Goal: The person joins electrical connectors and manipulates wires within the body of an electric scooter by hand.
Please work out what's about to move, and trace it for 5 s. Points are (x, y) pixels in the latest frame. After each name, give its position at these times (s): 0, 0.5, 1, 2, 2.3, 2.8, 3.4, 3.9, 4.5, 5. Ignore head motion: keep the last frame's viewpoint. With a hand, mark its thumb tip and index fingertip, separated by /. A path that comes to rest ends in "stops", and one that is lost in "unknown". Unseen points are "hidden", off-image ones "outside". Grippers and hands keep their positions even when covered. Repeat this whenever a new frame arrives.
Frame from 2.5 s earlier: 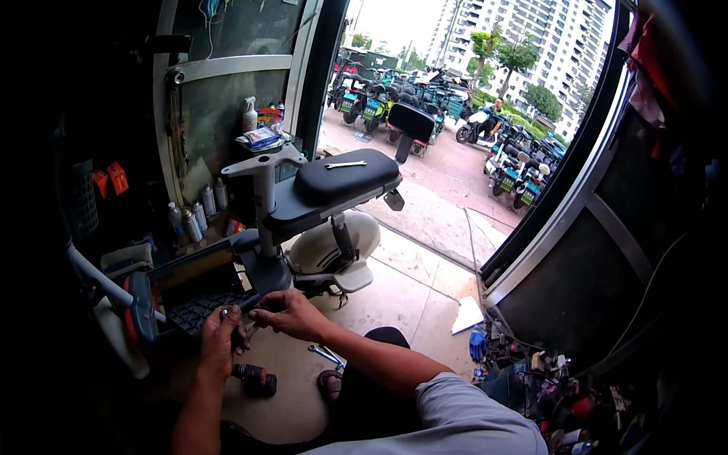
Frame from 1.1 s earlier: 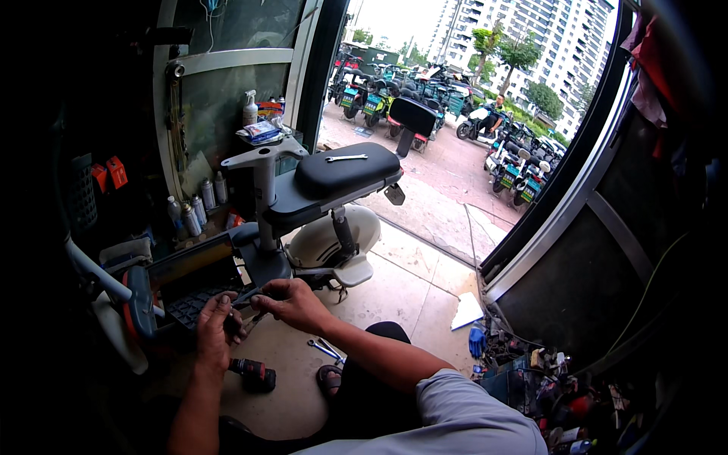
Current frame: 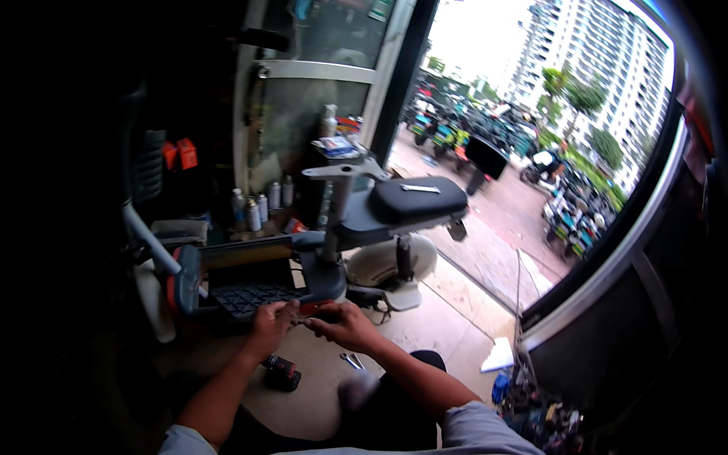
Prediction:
left hand: (296, 301)/(296, 320) (286, 297)/(287, 305) (292, 303)/(288, 305) (291, 299)/(296, 309) (286, 301)/(291, 313) (287, 300)/(290, 313) (288, 303)/(289, 315) (295, 307)/(296, 314) (292, 306)/(294, 316) (298, 311)/(297, 310)
right hand: (309, 322)/(311, 321) (308, 310)/(304, 311) (309, 309)/(311, 316) (309, 306)/(309, 316) (303, 307)/(310, 325) (303, 313)/(307, 328) (300, 315)/(307, 325) (304, 311)/(305, 319) (301, 317)/(311, 333) (307, 310)/(305, 330)

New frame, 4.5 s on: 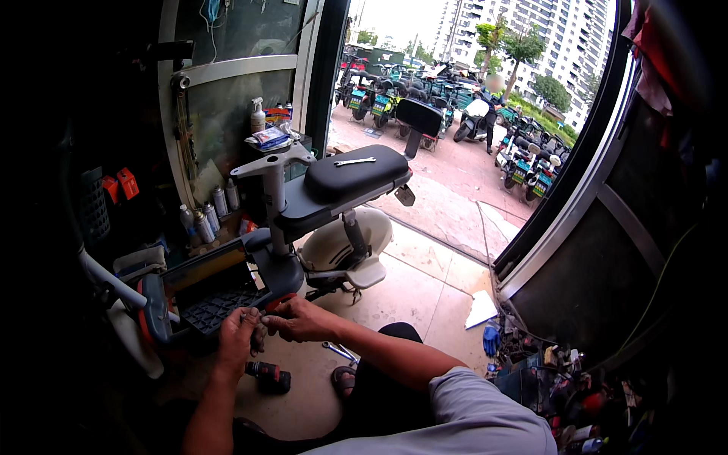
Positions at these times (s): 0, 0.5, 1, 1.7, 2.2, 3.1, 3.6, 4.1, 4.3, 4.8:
left hand: (253, 309)/(258, 318) (259, 313)/(259, 311) (256, 308)/(258, 312) (256, 308)/(258, 313) (257, 309)/(258, 313) (245, 310)/(243, 303) (253, 309)/(251, 312) stops

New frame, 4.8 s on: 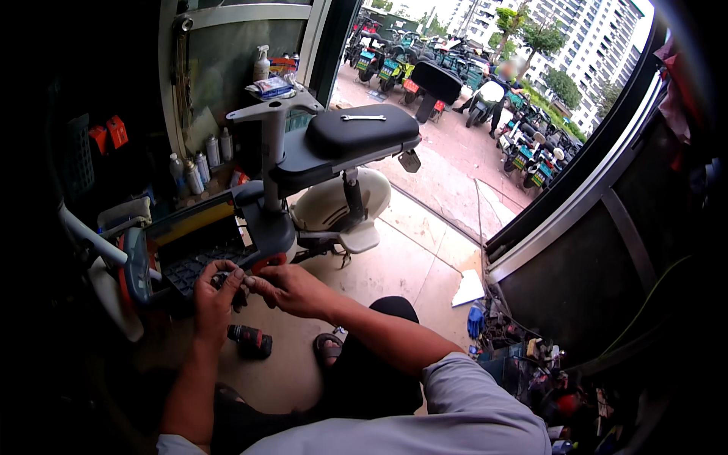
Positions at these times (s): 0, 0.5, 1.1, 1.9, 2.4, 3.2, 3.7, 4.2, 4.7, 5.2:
left hand: (240, 272)/(235, 272) (240, 278)/(238, 278) (237, 274)/(233, 269) (229, 272)/(232, 263) (226, 270)/(234, 272) (231, 272)/(237, 273) (230, 270)/(238, 274) (224, 270)/(232, 266) (226, 269)/(226, 259) (224, 268)/(217, 268)
right hand: (250, 286)/(257, 297) (254, 271)/(261, 299) (246, 290)/(254, 301) (251, 280)/(254, 303) (250, 287)/(257, 297) (253, 279)/(261, 309) (251, 286)/(253, 306) (250, 277)/(248, 286) (246, 283)/(248, 294) (243, 294)/(244, 301)

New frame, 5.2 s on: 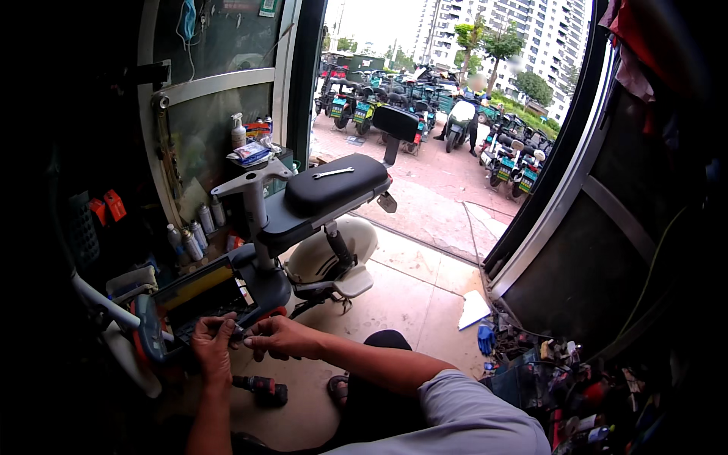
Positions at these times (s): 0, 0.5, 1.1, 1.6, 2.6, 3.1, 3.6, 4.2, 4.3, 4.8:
left hand: (229, 320)/(222, 321) (228, 319)/(228, 312) (233, 321)/(229, 319) (227, 318)/(222, 318) (230, 319)/(228, 319) (228, 319)/(230, 320) (227, 319)/(224, 319) (224, 318)/(227, 320) (224, 316)/(232, 318) (235, 321)/(238, 315)
right hand: (247, 341)/(250, 348) (250, 338)/(249, 345) (256, 329)/(256, 341) (249, 320)/(253, 337) (254, 322)/(252, 334) (254, 321)/(252, 334) (253, 326)/(251, 335) stops

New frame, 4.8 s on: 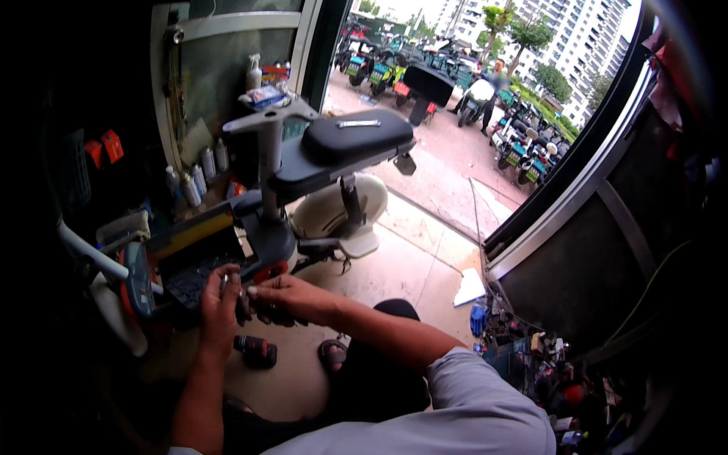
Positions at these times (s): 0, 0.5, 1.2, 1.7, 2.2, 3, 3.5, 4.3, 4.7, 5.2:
left hand: (235, 276)/(238, 270) (234, 273)/(237, 289) (233, 270)/(239, 281) (235, 276)/(240, 280) (238, 278)/(240, 284) (229, 281)/(233, 269) (232, 280)/(235, 269) (230, 279)/(237, 272) (229, 277)/(234, 266) (235, 278)/(239, 274)
right hand: (253, 287)/(255, 313) (253, 300)/(263, 300) (248, 288)/(255, 306) (254, 277)/(256, 307) (253, 290)/(259, 292) (252, 300)/(260, 299) (250, 293)/(254, 318) (253, 291)/(252, 286) (255, 273)/(258, 304) (254, 302)/(252, 297)

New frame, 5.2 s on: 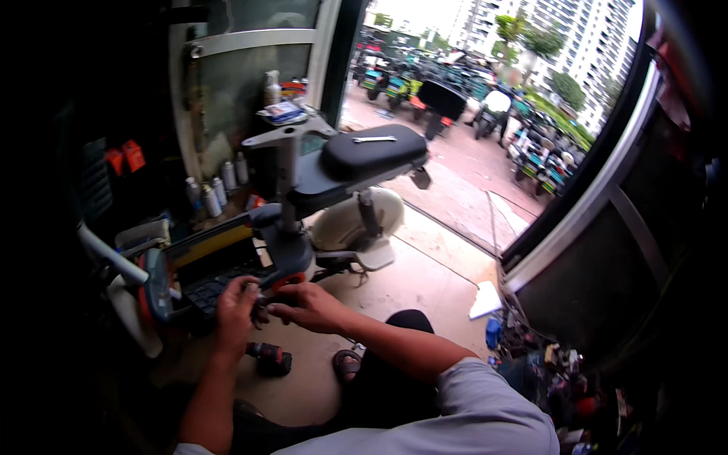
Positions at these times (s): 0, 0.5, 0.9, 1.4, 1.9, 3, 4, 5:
left hand: (256, 286)/(260, 282) (255, 282)/(261, 285) (253, 282)/(258, 286) (251, 283)/(257, 289) (243, 279)/(251, 284) (265, 301)/(260, 279) (270, 296)/(266, 288) (266, 302)/(263, 289)
right hand: (274, 309)/(272, 304) (278, 303)/(287, 300) (273, 307)/(280, 302) (267, 307)/(280, 306) (272, 287)/(270, 314) (275, 288)/(280, 305) (276, 285)/(287, 314) (275, 291)/(281, 319)

